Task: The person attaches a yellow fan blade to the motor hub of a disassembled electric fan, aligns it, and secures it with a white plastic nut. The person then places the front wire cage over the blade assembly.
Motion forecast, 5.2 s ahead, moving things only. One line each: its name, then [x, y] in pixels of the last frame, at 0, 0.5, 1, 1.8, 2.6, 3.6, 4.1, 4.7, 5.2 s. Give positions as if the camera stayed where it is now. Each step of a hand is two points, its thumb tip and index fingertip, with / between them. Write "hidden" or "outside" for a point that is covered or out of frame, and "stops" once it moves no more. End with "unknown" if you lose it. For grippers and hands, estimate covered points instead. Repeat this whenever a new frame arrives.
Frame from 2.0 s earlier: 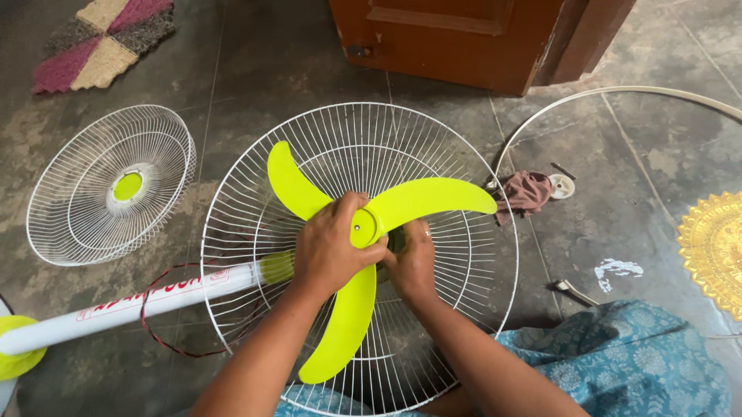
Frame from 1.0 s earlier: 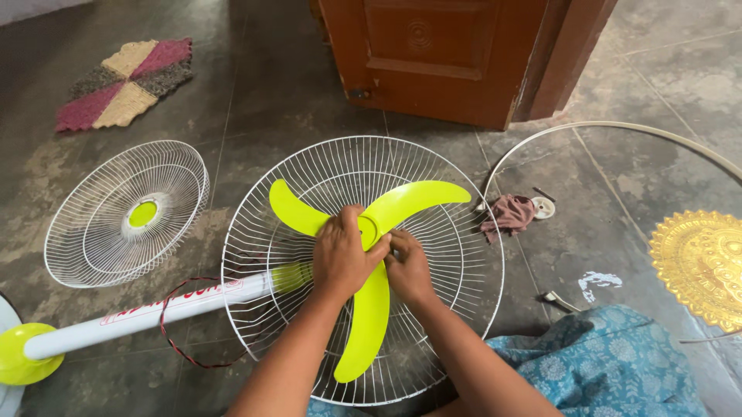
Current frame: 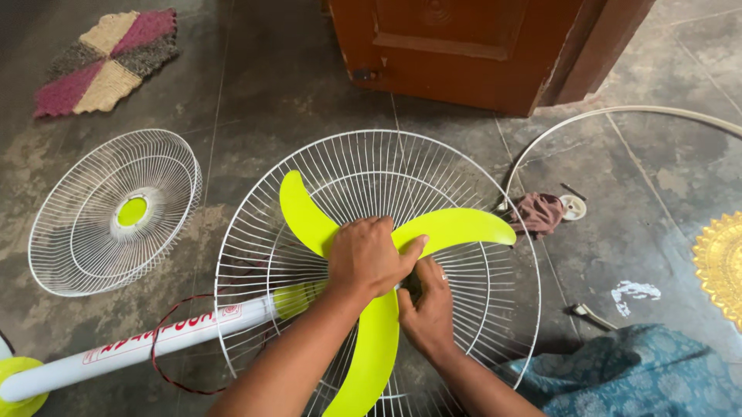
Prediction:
left hand: [423, 240]/[387, 240] [407, 215]/[379, 240] [318, 203]/[322, 198] [337, 253]/[322, 223] [369, 298]/[360, 247] [372, 297]/[366, 262] [277, 239]/[276, 228] [244, 230]/[243, 203] [230, 214]/[244, 208]
right hand: [406, 290]/[411, 276] [417, 263]/[400, 250] [355, 236]/[358, 228] [398, 276]/[319, 248] [385, 273]/[332, 271] [389, 291]/[339, 265] [365, 320]/[350, 248] [395, 289]/[322, 279] [338, 273]/[345, 228]

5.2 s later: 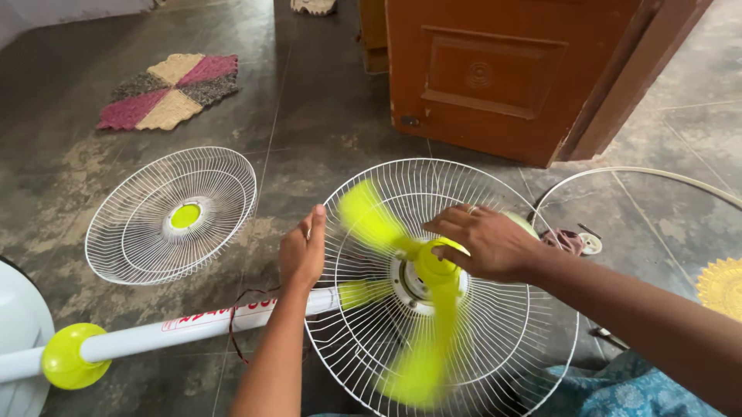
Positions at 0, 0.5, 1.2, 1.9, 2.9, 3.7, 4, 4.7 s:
left hand: [320, 210]/[316, 212] [320, 210]/[313, 209] [329, 214]/[312, 210] [331, 227]/[312, 206] [316, 234]/[311, 213] [450, 288]/[434, 224] [452, 276]/[435, 230] [452, 280]/[434, 232]
right hand: [430, 255]/[425, 226] [406, 210]/[426, 162] [400, 185]/[424, 138] [413, 247]/[413, 209] [427, 287]/[421, 240] [470, 304]/[467, 290] [469, 322]/[459, 276] [465, 324]/[453, 270]

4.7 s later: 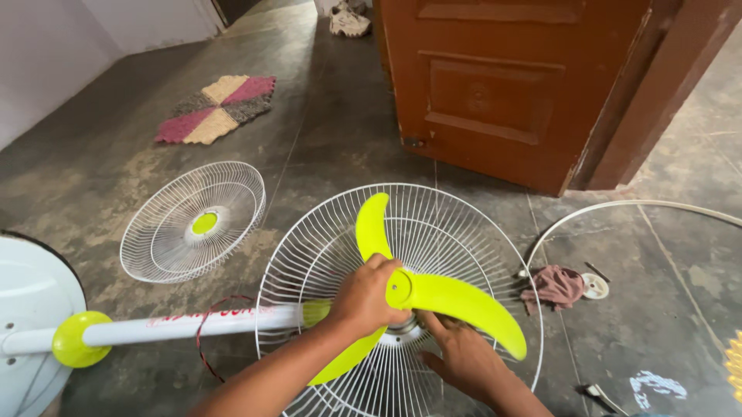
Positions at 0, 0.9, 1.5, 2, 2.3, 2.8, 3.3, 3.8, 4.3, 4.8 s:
yellow three-blade fan propeller: [398, 288] [395, 280] [390, 285] [395, 286] [391, 278] [387, 275] [388, 276] [393, 279] [397, 279] [398, 286]
left hand: [405, 313]/[396, 260] [394, 273]/[376, 240] [380, 270]/[365, 240] [392, 269]/[391, 243] [408, 290]/[379, 271] [398, 289]/[372, 265] [404, 285]/[372, 243] [399, 306]/[376, 252] [398, 306]/[399, 265] [385, 313]/[405, 270]
right hand: [420, 360]/[419, 301] [423, 360]/[411, 338] [438, 307]/[436, 286] [426, 311]/[422, 317] [435, 291]/[426, 297] [469, 274]/[482, 300] [478, 270]/[486, 282] [424, 316]/[436, 275] [442, 306]/[442, 295] [442, 302]/[453, 281]

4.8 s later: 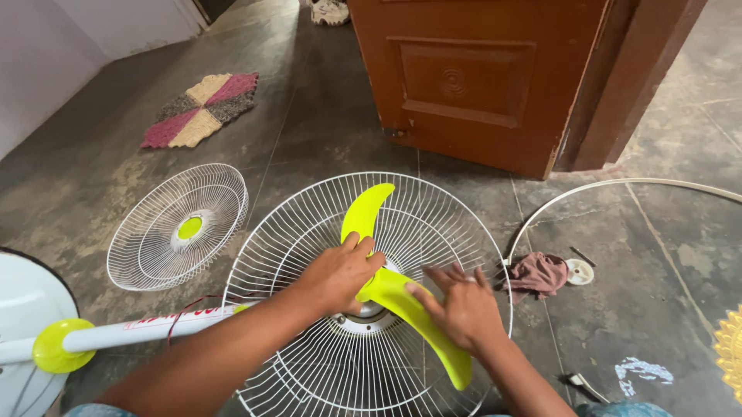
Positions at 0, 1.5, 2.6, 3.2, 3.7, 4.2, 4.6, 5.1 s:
yellow three-blade fan propeller: [366, 278] [364, 297] [366, 296] [366, 299] [364, 298] [367, 278] [364, 292] [362, 294]
left hand: [356, 305]/[375, 261] [351, 320]/[383, 299] [358, 319]/[392, 284] [358, 331]/[379, 285] [366, 329]/[378, 279] [396, 287]/[372, 258] [382, 271]/[369, 246] [376, 323]/[367, 273]
right hand: [414, 292]/[429, 270] [372, 327]/[375, 287] [384, 328]/[383, 282] [389, 335]/[386, 282] [414, 315]/[399, 277] [375, 344]/[388, 299] [353, 327]/[395, 279] [354, 325]/[382, 281]

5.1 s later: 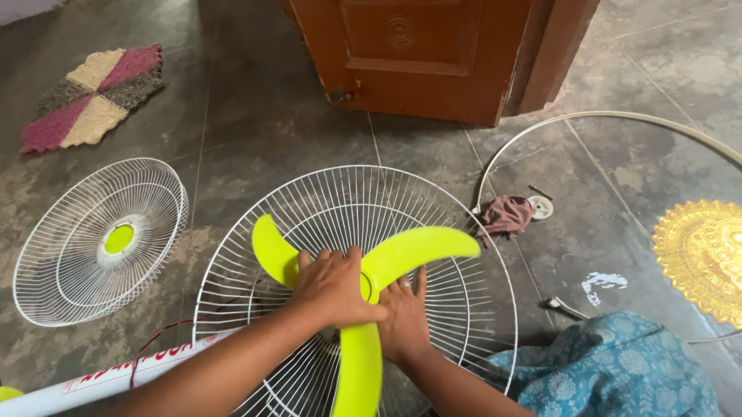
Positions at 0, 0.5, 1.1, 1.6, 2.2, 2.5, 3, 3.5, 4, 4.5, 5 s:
yellow three-blade fan propeller: [354, 288] [354, 286] [332, 233] [320, 265] [280, 290] [243, 268] [215, 294] [228, 351] [222, 355] [232, 355] [247, 350]
left hand: [376, 315]/[352, 265] [377, 299]/[345, 272] [348, 277]/[336, 200] [339, 307]/[322, 239] [285, 282]/[307, 274] [243, 236]/[282, 257] [162, 259]/[269, 241] [192, 326]/[266, 301] [182, 328]/[261, 298] [198, 326]/[269, 304] [211, 319]/[284, 303]
right hand: [349, 321]/[367, 269] [344, 319]/[370, 263] [342, 326]/[376, 265] [354, 314]/[359, 281] [357, 298]/[358, 289] [359, 297]/[360, 289] [369, 291]/[370, 282] [364, 298]/[363, 287] stops

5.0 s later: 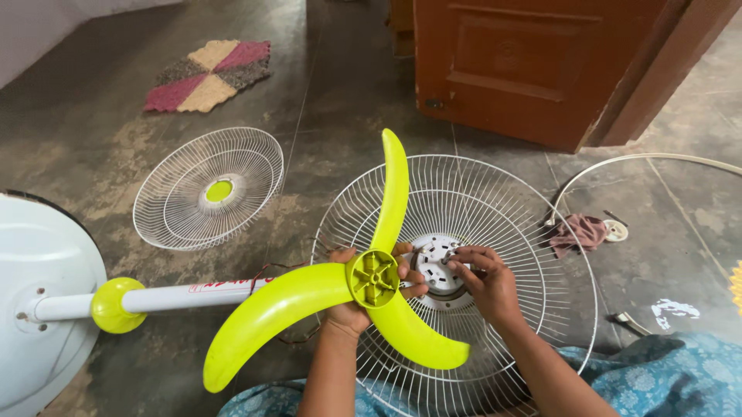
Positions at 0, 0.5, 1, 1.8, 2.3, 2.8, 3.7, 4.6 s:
yellow three-blade fan propeller: [373, 279] [409, 254] [409, 235] [446, 204] [444, 232] [454, 244] [456, 251] [464, 202]
left hand: [349, 248]/[407, 248] [398, 215]/[446, 229] [416, 202]/[443, 221] [458, 175]/[453, 202] [469, 215]/[435, 228] [483, 239]/[450, 243] [491, 256]/[450, 210] [499, 195]/[472, 187]
right hand: [452, 266]/[453, 258] [455, 267]/[454, 260] [450, 265]/[452, 259] [448, 265]/[449, 258] [450, 263]/[449, 255] [458, 248]/[455, 245] [474, 255]/[465, 256] [454, 261]/[453, 257]

